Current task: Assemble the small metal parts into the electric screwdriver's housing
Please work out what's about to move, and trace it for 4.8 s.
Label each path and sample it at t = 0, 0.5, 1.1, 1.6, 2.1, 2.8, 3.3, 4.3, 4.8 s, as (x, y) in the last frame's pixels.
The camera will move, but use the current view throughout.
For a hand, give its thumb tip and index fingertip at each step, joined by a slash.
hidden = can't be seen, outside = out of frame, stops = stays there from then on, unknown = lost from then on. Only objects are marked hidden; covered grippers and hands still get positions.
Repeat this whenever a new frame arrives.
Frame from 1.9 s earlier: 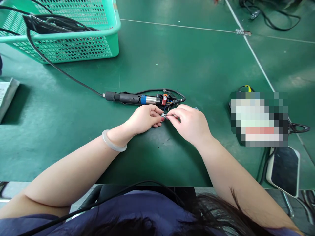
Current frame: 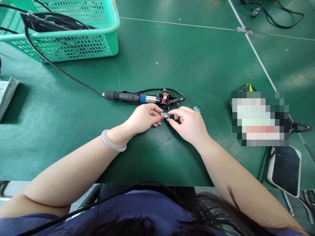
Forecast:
black electric screwdriver with open housing: (142, 99) (142, 99) (142, 99) (142, 99) (142, 99) (142, 99) (129, 111) (91, 127) (90, 127)
small grey microswitch case: (165, 115) (165, 114) (165, 115) (164, 115) (163, 114) (159, 113) (129, 132) hidden hidden
left hand: (166, 117)/(163, 114) (165, 117)/(163, 114) (165, 117)/(163, 114) (165, 116)/(163, 114) (166, 117)/(163, 113) (163, 114)/(161, 111) (133, 135)/(137, 134) (66, 165)/(79, 153) (60, 165)/(79, 155)
right hand: (169, 119)/(167, 115) (169, 117)/(167, 113) (169, 118)/(167, 114) (168, 118)/(167, 114) (165, 120)/(165, 117) (171, 110)/(174, 91) (146, 138)/(149, 117) (93, 171)/(96, 139) (91, 176)/(95, 139)

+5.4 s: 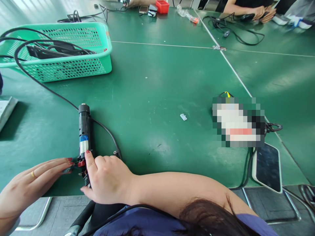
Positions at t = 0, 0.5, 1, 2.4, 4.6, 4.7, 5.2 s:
black electric screwdriver with open housing: (84, 140) (84, 140) (84, 140) (84, 140) (84, 141) (84, 140) (92, 135)
small grey microswitch case: (67, 170) (67, 170) (66, 171) (66, 173) (54, 170) (52, 170) (68, 172)
left hand: (56, 173)/(69, 164) (62, 171)/(70, 170) (65, 170)/(68, 165) (64, 174)/(70, 171) (58, 171)/(66, 156) (57, 170)/(65, 157) (75, 172)/(80, 167)
right hand: (78, 190)/(86, 152) (77, 189)/(86, 152) (78, 189)/(86, 152) (77, 191)/(84, 153) (81, 189)/(86, 152) (83, 188)/(86, 152) (112, 163)/(104, 141)

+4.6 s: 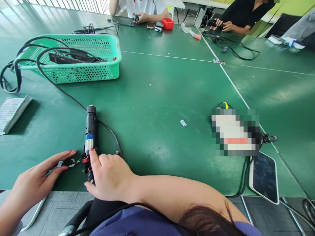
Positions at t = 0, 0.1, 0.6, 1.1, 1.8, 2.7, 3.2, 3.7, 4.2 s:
black electric screwdriver with open housing: (90, 138) (90, 138) (98, 134) (121, 128) (143, 123) (138, 115) stops
small grey microswitch case: (60, 164) (58, 164) (74, 167) (112, 153) (148, 134) (143, 126) (146, 128) (148, 130) (149, 130)
left hand: (64, 165)/(72, 152) (62, 165)/(71, 153) (79, 167)/(84, 163) (117, 154)/(120, 153) (153, 132)/(155, 134) (148, 126)/(149, 123) (151, 130)/(151, 124) (152, 132)/(152, 124) (153, 135)/(153, 125)
right hand: (84, 183)/(91, 149) (86, 183)/(92, 149) (114, 161)/(109, 139) (150, 139)/(135, 125) (167, 133)/(158, 119) (160, 127)/(154, 113) (162, 128)/(156, 114) (156, 127)/(155, 130) (153, 127)/(154, 130)

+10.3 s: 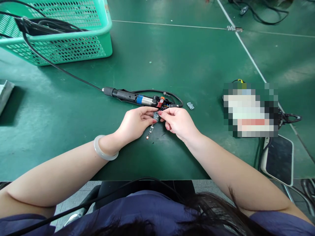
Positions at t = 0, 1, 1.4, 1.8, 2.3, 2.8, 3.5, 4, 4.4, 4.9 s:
right hand: (158, 111)/(160, 119) (158, 115)/(157, 117) (158, 116)/(157, 118) (159, 116)/(157, 116) (157, 126)/(155, 127) (153, 134)/(153, 137) (150, 136)/(148, 135) (159, 128)/(157, 130) (161, 123)/(159, 126) (163, 113)/(159, 119)

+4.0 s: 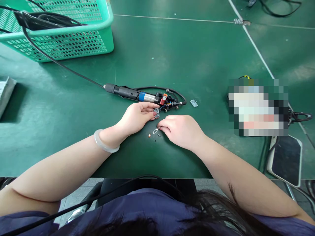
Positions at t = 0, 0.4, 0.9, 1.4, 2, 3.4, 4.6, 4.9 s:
tiny orange switch button: (150, 136) (150, 136) (150, 136) (150, 136) (150, 136) hidden (158, 114) (157, 114)
left hand: (157, 113)/(159, 107) (160, 115)/(160, 109) (161, 116)/(163, 111) (159, 117)/(161, 111) (160, 118)/(159, 113) (158, 117)/(162, 108) (160, 116)/(161, 111) (161, 117)/(162, 112)
right hand: (161, 126)/(159, 128) (164, 120)/(161, 124) (165, 110)/(161, 116) (165, 112)/(162, 115) (162, 113)/(164, 119) (150, 135)/(151, 137) (165, 110)/(159, 117) (163, 111)/(159, 117)

